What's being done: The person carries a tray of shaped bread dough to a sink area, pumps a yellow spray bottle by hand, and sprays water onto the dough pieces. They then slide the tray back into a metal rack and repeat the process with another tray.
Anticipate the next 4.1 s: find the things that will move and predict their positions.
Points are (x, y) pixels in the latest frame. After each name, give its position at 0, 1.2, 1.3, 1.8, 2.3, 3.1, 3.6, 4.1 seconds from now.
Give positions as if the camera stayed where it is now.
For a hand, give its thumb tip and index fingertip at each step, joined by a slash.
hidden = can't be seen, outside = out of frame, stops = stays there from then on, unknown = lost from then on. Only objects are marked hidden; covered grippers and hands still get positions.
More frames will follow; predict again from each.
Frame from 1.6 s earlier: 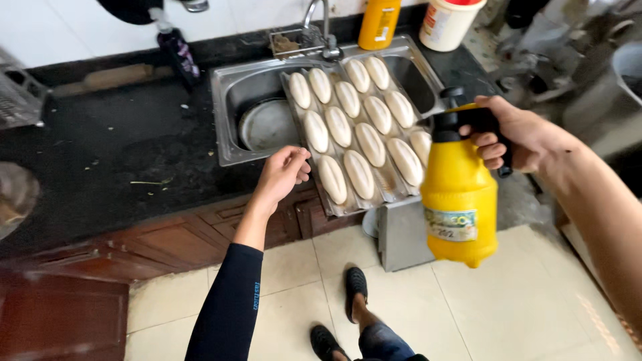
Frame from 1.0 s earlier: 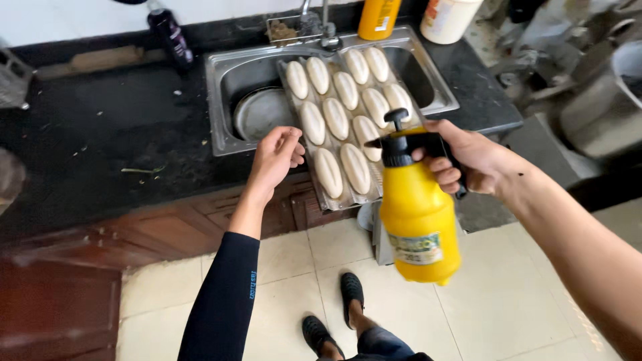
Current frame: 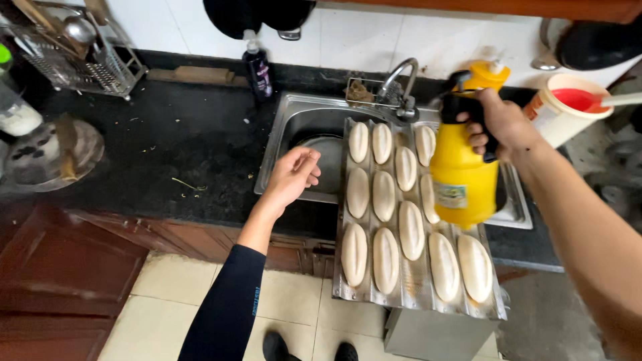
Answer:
yellow pump spray bottle: (464, 158) (211, 72) (207, 72) (212, 78) stops
perforated metal tray of bread dough: (409, 206) (409, 206) (409, 206) (409, 206) (409, 206) (388, 217) (387, 226) (455, 262)
left hand: (316, 154)/(318, 159) (107, 99)/(118, 104) (110, 96)/(120, 102) (136, 83)/(145, 88) (304, 123)/(302, 103) (329, 246)/(329, 253) (321, 246)/(320, 254) (372, 262)/(371, 270)
right hand: (478, 92)/(465, 120) (173, 42)/(179, 42) (172, 39)/(180, 43) (166, 54)/(186, 62) (329, 84)/(298, 105) (512, 264)/(492, 276) (514, 285)/(492, 294) outside

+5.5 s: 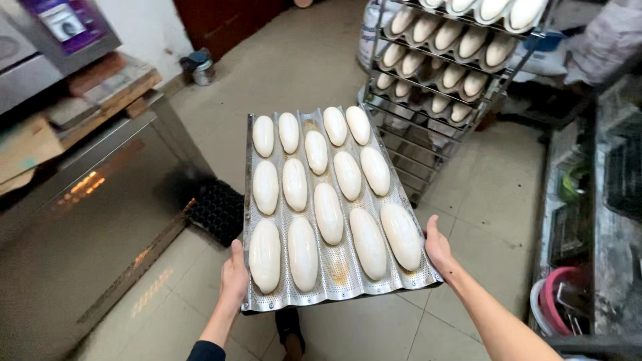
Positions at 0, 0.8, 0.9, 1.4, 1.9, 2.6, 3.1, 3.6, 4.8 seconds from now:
perforated metal tray of bread dough: (326, 199) (382, 175) (383, 175) (387, 157) (398, 135) (407, 126) (412, 127) (403, 104) (403, 104)
metal rack with dough trays: (441, 75) (441, 75) (441, 75) (441, 75) (441, 75) (441, 75) (441, 75) (441, 75) (420, 91)
left hand: (235, 242)/(251, 258) (306, 170)/(310, 189) (308, 169)/(311, 185) (317, 156)/(322, 170) (342, 124)/(344, 128) (359, 111)/(363, 115) (367, 107)/(368, 115) (385, 143)/(394, 132) (342, 34)/(341, 37)
right hand: (433, 217)/(417, 234) (455, 239)/(436, 249) (455, 239)/(437, 249) (447, 211)/(427, 217) (453, 170)/(448, 174) (456, 150)/(451, 153) (464, 146)/(459, 155) (420, 122)/(428, 125) (548, 63)/(534, 72)

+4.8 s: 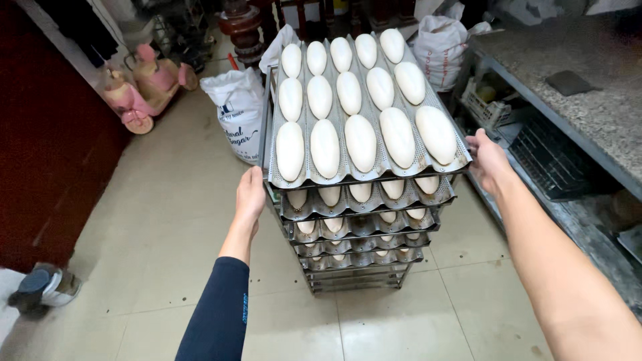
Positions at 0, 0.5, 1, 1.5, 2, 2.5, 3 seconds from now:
perforated metal tray of bread dough: (361, 260) (352, 254) (329, 249) (325, 243) (317, 230) (322, 243) (322, 230)
metal rack with dough trays: (361, 186) (365, 189) (368, 192) (383, 193) (381, 202) (376, 215) (375, 205)
left hand: (256, 168)/(254, 167) (264, 161)/(275, 173) (279, 145)/(286, 163) (303, 128)/(308, 146) (336, 117)/(339, 135) (360, 125)/(358, 146) (367, 116)/(372, 135)
right hand: (479, 131)/(464, 138) (468, 154)/(459, 158) (485, 183)/(478, 179) (509, 213)/(502, 203) (467, 255)/(471, 248) (455, 275)/(461, 273) (437, 269)/(440, 267)

